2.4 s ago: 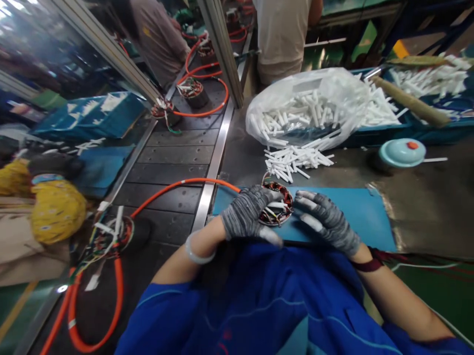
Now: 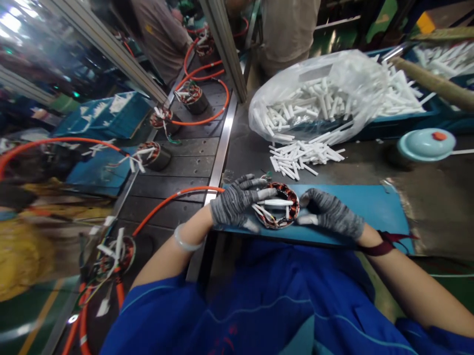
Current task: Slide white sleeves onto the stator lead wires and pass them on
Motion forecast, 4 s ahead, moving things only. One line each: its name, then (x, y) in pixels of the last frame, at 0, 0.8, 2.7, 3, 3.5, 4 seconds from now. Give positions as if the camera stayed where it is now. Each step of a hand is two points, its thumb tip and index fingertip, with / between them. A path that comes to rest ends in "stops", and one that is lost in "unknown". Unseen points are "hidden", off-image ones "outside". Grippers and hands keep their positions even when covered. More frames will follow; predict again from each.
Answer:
white insulating sleeve: hidden (325, 193) (304, 199) stops
white insulating sleeve: hidden hidden hidden hidden (323, 209) (299, 217)
left hand: (263, 228)/(273, 190) (258, 215)/(269, 202) (272, 218)/(283, 203) (274, 220)/(284, 211) stops
right hand: (299, 219)/(299, 206) (326, 196)/(326, 189) (305, 173)/(307, 175) (323, 158)/(326, 144) (334, 211)/(326, 204) (301, 217)/(292, 215)

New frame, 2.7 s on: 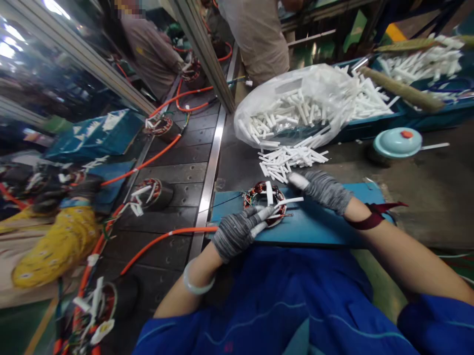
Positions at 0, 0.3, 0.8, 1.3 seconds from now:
white insulating sleeve: hidden hidden (308, 209) (285, 219)
right hand: (289, 175)/(293, 177) (307, 159)/(309, 146) (317, 210)/(310, 204) (286, 217)/(279, 216)

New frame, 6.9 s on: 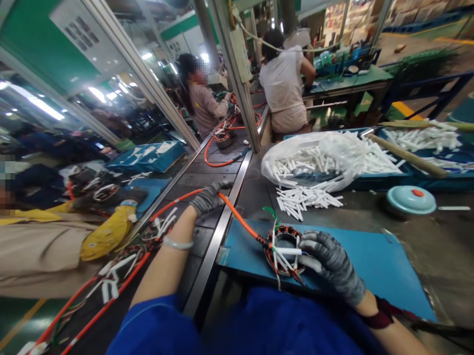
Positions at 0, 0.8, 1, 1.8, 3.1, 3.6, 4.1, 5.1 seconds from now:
copper-wound stator with orange cable: (285, 249) (291, 247) (291, 247) (287, 249) (290, 251) (287, 242) (278, 236) (281, 239)
white insulating sleeve: hidden hidden hidden hidden hidden hidden (311, 213) (303, 241)
left hand: (236, 194)/(237, 184) (298, 251)/(288, 245) (290, 251)/(287, 246) (280, 256)/(279, 256) (301, 262)/(294, 246) (278, 258)/(287, 240) (266, 259)/(272, 241) (286, 264)/(284, 243)
right hand: (301, 253)/(298, 243) (303, 244)/(314, 264) (307, 261)/(306, 243) (292, 254)/(288, 253) (305, 256)/(301, 251) (305, 245)/(301, 226) (312, 223)/(315, 220) (314, 242)/(305, 235)

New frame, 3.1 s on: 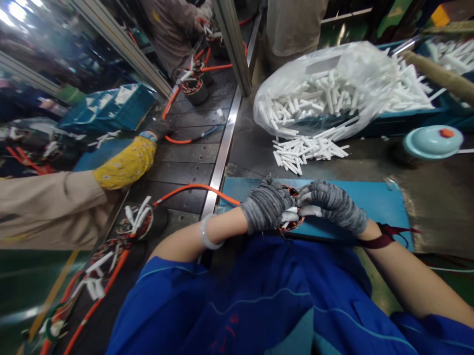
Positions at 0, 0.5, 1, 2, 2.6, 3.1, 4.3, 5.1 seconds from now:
copper-wound stator with orange cable: (287, 209) (283, 200) (274, 195) (277, 197) (270, 205) (265, 193) stops
white insulating sleeve: hidden hidden (310, 169) (301, 198) (298, 199) (290, 189) stops
white insulating sleeve: hidden hidden hidden hidden (282, 177) hidden (304, 208) (314, 209)
left hand: (298, 219)/(290, 203) (273, 215)/(283, 198) (261, 218)/(267, 200) (281, 220)/(279, 201) (280, 222)/(274, 206) (269, 207)/(273, 198) (272, 209)/(278, 199) (273, 208)/(279, 200)
right hand: (303, 213)/(298, 208) (302, 202)/(299, 183) (310, 179)/(312, 176) (315, 199)/(304, 192) (303, 188)/(293, 183) (287, 187)/(279, 181) (308, 213)/(305, 206) (311, 211)/(306, 207)

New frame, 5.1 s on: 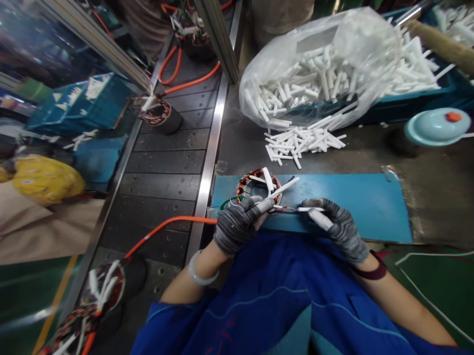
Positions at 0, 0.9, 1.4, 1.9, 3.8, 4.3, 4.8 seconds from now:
copper-wound stator with orange cable: (258, 193) (256, 196) (234, 192) (203, 216) (59, 140) stops
white insulating sleeve: (310, 209) (281, 211) (277, 209) (272, 220) (64, 151) stops
left hand: (267, 210)/(273, 200) (265, 211)/(271, 201) (267, 213)/(266, 198) (273, 215)/(266, 196) (263, 197)/(265, 183) unknown
right hand: (307, 211)/(303, 206) (280, 199)/(271, 225) (289, 185)/(287, 186) (286, 187)/(281, 185) unknown

